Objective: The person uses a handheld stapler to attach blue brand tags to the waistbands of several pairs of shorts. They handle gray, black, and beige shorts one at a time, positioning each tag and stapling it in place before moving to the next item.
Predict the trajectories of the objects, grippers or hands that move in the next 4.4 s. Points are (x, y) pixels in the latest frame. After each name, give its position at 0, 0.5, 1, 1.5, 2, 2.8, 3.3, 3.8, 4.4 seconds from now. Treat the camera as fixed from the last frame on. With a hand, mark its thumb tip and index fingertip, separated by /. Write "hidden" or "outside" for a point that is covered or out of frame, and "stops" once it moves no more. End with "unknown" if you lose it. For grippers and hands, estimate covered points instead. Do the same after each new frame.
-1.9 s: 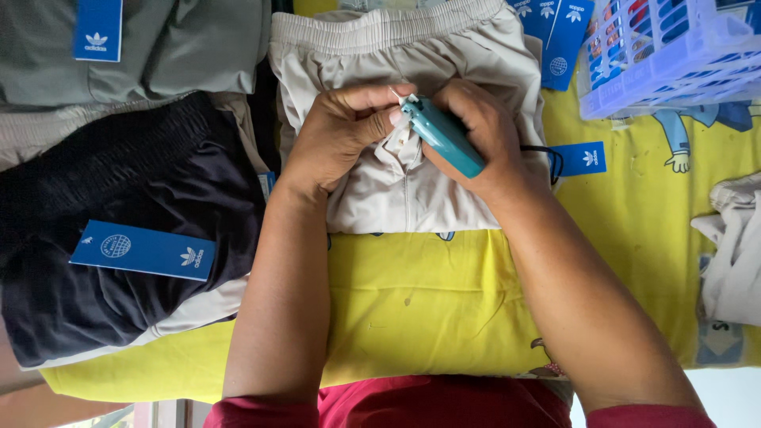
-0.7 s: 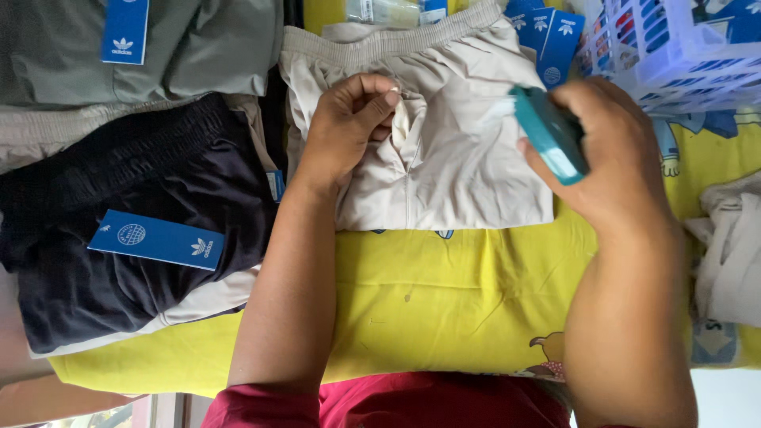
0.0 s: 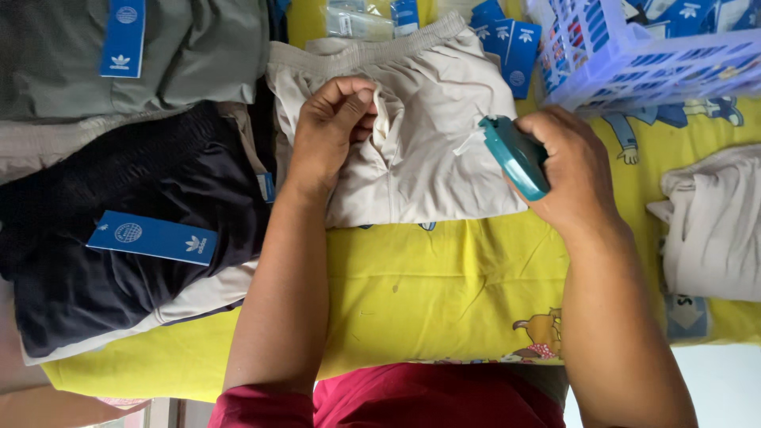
teal tagging gun: (515, 156) (455, 91) (458, 84) (425, 98) (424, 114) (463, 92) (466, 95) (486, 89) (494, 100)
light beige shorts: (402, 131) (396, 130) (395, 126) (393, 127) (393, 127) (393, 127) (384, 128) stops
blue Adidas tag: (545, 156) (545, 156) (545, 156) (545, 156) (553, 156) (392, 125) (415, 133) (421, 102) (431, 97)
left hand: (366, 92)/(373, 90) (378, 97)/(383, 93) (402, 121)/(402, 111) (473, 135)/(468, 130) (532, 138)/(530, 141) (388, 108)/(381, 102) (379, 124)/(375, 119) (352, 135)/(370, 124) (378, 116)/(376, 110)
right hand: (514, 164)/(516, 139) (444, 103)/(441, 100) (442, 104)/(462, 80) (429, 119)/(446, 97) (437, 139)/(452, 95) (445, 112)/(458, 99) (418, 113)/(430, 93) (444, 89)/(453, 86) (457, 83)/(459, 92)

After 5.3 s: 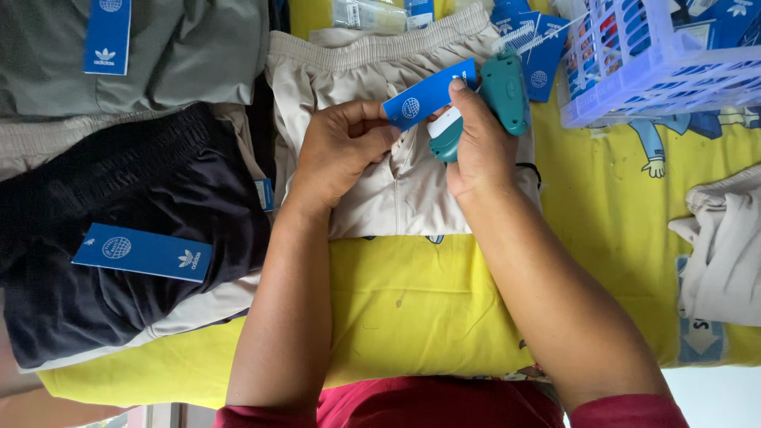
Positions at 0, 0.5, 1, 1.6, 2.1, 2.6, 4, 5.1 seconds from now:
teal tagging gun: (497, 100) (520, 93) (433, 153) (419, 153) (418, 156) (427, 154) (427, 151) (498, 136)
blue Adidas tag: (429, 94) (416, 85) (421, 88) (425, 95) (422, 103) (418, 94) (427, 101) (425, 105)
left hand: (398, 132)/(402, 116) (385, 114)/(381, 106) (392, 120)/(386, 101) (392, 121)/(390, 102) (394, 140)/(402, 116) (387, 115)/(386, 96) (396, 130)/(400, 113) (389, 114)/(395, 109)
right hand: (455, 81)/(464, 88) (478, 85)/(489, 68) (425, 153)/(420, 136) (423, 143)/(415, 135) (428, 146)/(422, 134) (419, 141)/(422, 136) (409, 146)/(423, 143) (469, 137)/(484, 133)

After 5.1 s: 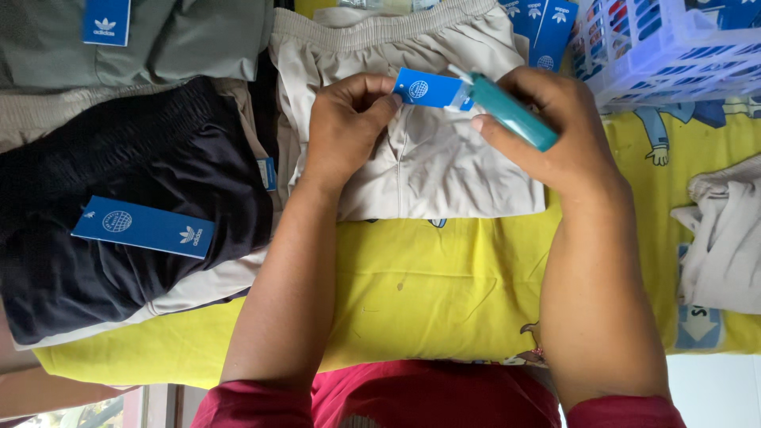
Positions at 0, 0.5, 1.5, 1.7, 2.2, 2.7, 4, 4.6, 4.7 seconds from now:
teal tagging gun: (511, 112) (577, 143) (602, 198) (602, 198) (602, 198) (538, 188) (581, 145) stops
light beige shorts: (410, 119) (420, 119) (411, 121) (406, 116) (346, 165) (348, 185) (356, 169) (96, 204) (88, 203)
blue Adidas tag: (432, 89) (427, 94) (427, 94) (429, 97) (374, 127) (360, 170) (370, 146) (164, 131) (132, 144)
left hand: (395, 97)/(401, 91) (363, 75)/(370, 69) (318, 104)/(285, 38) (307, 94)/(273, 12) (227, 103)/(190, 22) (275, 276)/(291, 211) (250, 174)/(253, 102) outside outside
right hand: (477, 120)/(493, 116) (579, 167)/(582, 135) (470, 87)/(502, 87) (484, 77)/(512, 77) (425, 101)/(447, 56) (548, 180)/(523, 133) (431, 129)/(441, 73) (266, 108)/(242, 43) (226, 123)/(224, 51)

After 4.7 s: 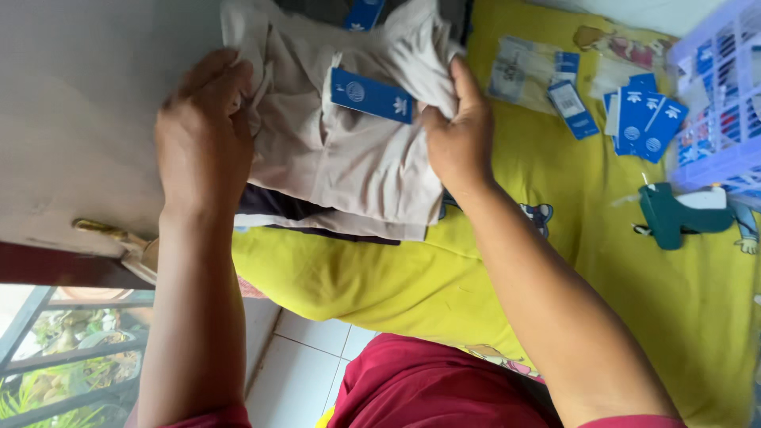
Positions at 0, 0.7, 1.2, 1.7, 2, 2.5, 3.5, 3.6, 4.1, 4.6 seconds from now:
light beige shorts: (345, 119) (334, 142) (331, 160) (332, 159) (337, 163) (329, 158) (296, 154) stops
blue Adidas tag: (372, 96) (338, 116) stops
left hand: (226, 111)/(249, 79) (233, 110)/(237, 56) (312, 125)/(289, 86) (320, 120)/(293, 64) (331, 129)/(306, 78) (296, 114)/(289, 64) (482, 181)/(487, 155) (495, 186)/(502, 163) (557, 214)/(554, 203) (570, 242)/(580, 224)
right hand: (429, 104)/(455, 58) (362, 102)/(383, 37) (320, 157)/(335, 92) (329, 116)/(332, 74) (335, 128)/(338, 80) (335, 125)/(342, 77) (500, 151)/(513, 119) (518, 160)/(531, 120) (628, 215)/(647, 209) outside

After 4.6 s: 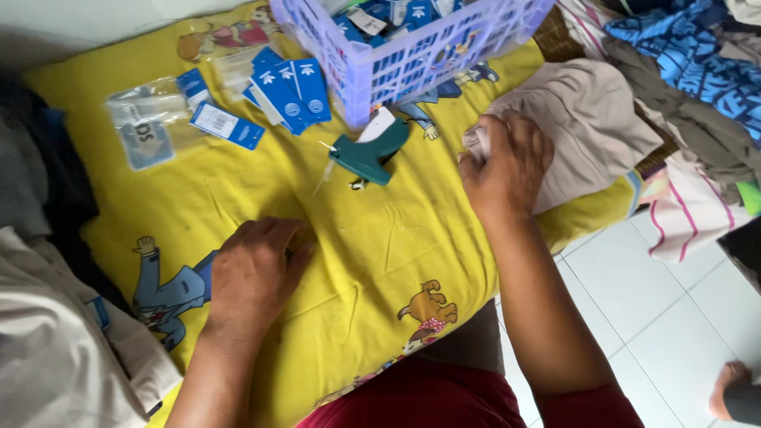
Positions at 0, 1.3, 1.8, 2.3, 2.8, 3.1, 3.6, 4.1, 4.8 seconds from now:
pinkish beige shorts: (571, 131) (589, 143) (559, 146) (536, 172) (468, 197) (442, 209) (393, 231) (109, 267) (186, 212)
left hand: (308, 253)/(302, 231) (501, 164)/(481, 177) (466, 167)/(469, 152) (383, 139)/(431, 152) (390, 203)/(390, 140) (382, 225)/(389, 164) (329, 269)/(325, 226) (72, 245)/(43, 258) (226, 239)/(193, 247)
right hand: (462, 158)/(479, 125) (521, 136)/(526, 118) (480, 220)/(503, 153) (461, 214)/(455, 171) (495, 177)/(540, 141) (464, 186)/(490, 164) (460, 181)/(479, 178) (263, 163)/(258, 118) (238, 243)/(214, 213)

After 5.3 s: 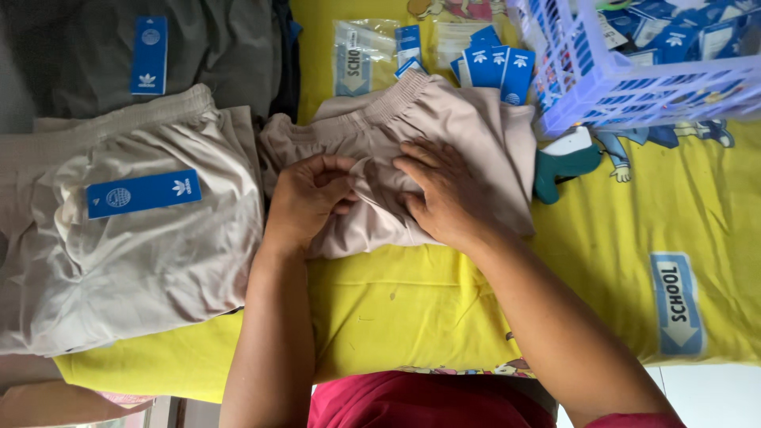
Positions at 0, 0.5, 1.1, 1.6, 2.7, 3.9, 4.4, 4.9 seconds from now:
blue Adidas tag: (517, 76) (517, 76) (517, 76) (517, 76) (484, 53) (376, 160) (382, 176) (384, 181)
left hand: (353, 184)/(353, 168) (364, 183)/(353, 161) (363, 187)/(361, 187) (370, 192)/(370, 194) (355, 182)/(355, 192) (358, 182)/(360, 181) stops
right hand: (405, 199)/(393, 163) (367, 196)/(372, 186) (373, 192)/(374, 183) (385, 200)/(370, 173) (477, 79)/(499, 43) (374, 177)/(398, 113) (363, 171)/(360, 159) (368, 180)/(364, 169)

